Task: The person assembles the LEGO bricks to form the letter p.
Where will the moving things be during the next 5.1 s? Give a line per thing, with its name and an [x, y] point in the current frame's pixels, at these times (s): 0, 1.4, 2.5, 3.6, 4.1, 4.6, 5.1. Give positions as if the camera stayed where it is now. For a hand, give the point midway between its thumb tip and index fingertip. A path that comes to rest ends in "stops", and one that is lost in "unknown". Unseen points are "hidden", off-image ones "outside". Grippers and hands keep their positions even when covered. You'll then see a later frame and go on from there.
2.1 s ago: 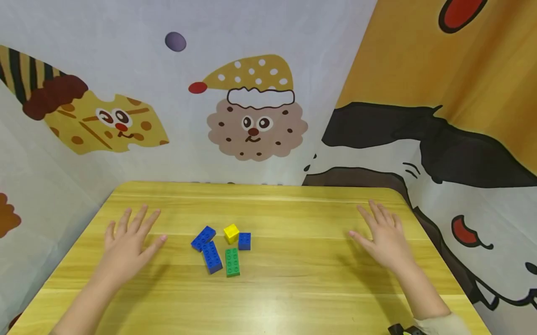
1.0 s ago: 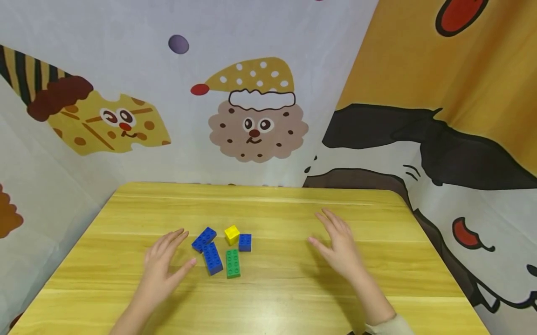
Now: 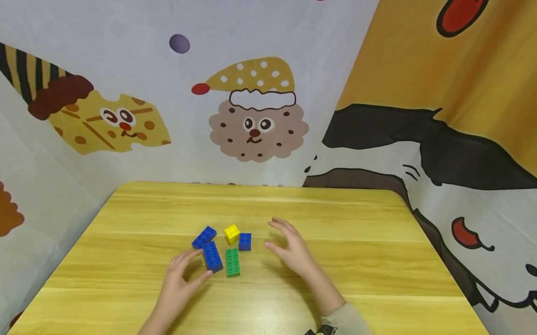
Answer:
small blue square brick: [245, 242] [245, 242] [248, 242] [262, 249] [268, 256] [277, 261] [281, 266]
small blue square brick: [215, 263] [214, 262] [213, 262] [225, 260] [235, 260] [250, 258] [261, 258]
left hand: [207, 264] [211, 265] [211, 265] [223, 265] [235, 264] [248, 260] [260, 259]
right hand: [269, 234] [248, 240] [251, 241] [265, 250] [272, 257] [281, 262] [286, 266]

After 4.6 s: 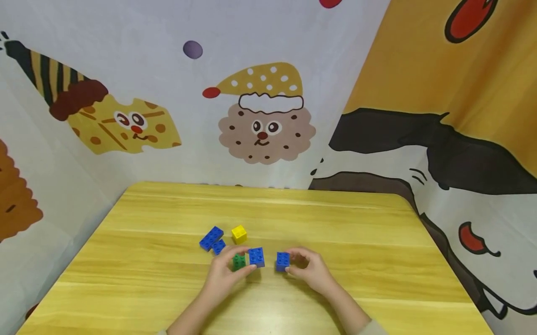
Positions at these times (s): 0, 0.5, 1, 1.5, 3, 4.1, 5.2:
small blue square brick: [283, 262] [288, 266] [290, 268] [291, 269] [292, 274] stops
small blue square brick: [257, 258] [268, 258] [276, 258] [281, 257] [293, 262] stops
left hand: [255, 260] [267, 259] [274, 260] [280, 259] [293, 264] stops
right hand: [287, 263] [292, 267] [294, 269] stops

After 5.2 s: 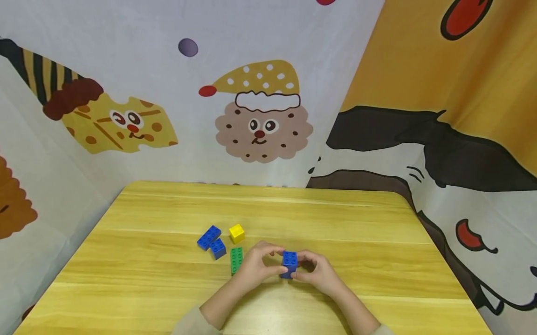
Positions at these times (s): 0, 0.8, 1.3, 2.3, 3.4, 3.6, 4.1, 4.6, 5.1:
left hand: [288, 261] [254, 254] [226, 246] [201, 236] [204, 243] [205, 243] [202, 243] [198, 240] [199, 235]

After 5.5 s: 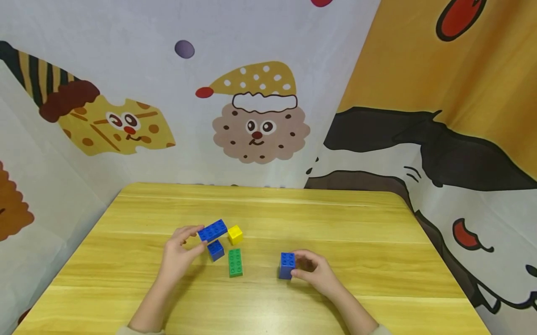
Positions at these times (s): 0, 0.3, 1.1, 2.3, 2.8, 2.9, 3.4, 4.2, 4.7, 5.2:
long blue brick: [212, 232] [221, 234] [248, 241] [280, 250] [287, 252] [288, 252] [293, 256] stops
left hand: [205, 236] [215, 239] [242, 245] [273, 252] [280, 255] [281, 256] [286, 258] [289, 259] stops

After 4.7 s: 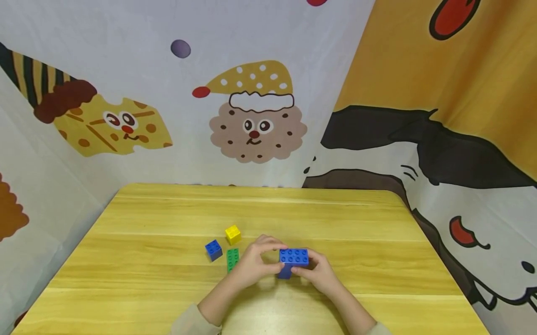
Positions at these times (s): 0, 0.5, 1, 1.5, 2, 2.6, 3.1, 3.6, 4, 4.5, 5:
left hand: [288, 258] [290, 258] [290, 258] [291, 260] [291, 260] [290, 259] [279, 259] [253, 258] [232, 253] [214, 245] [215, 250]
right hand: [293, 263] [293, 263] [293, 264] [292, 264] [292, 264] [293, 265] [296, 262] [301, 260] [306, 260] stops

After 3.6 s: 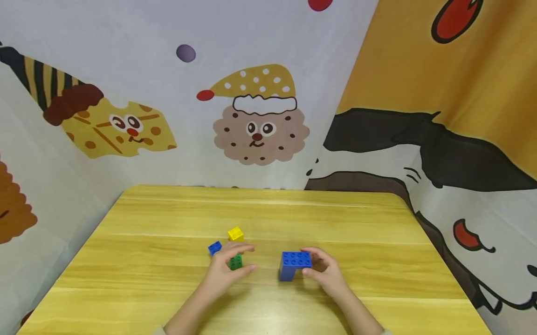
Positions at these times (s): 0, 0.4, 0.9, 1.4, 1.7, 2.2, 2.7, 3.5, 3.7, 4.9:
small blue square brick: [215, 248] [215, 248] [215, 248] [216, 249] [216, 250] [217, 248] [229, 247] [252, 248] [261, 245] [289, 249]
left hand: [256, 259] [235, 254] [217, 246] [218, 250] [217, 251] [218, 248] [229, 248] [254, 248] [262, 245] [292, 250]

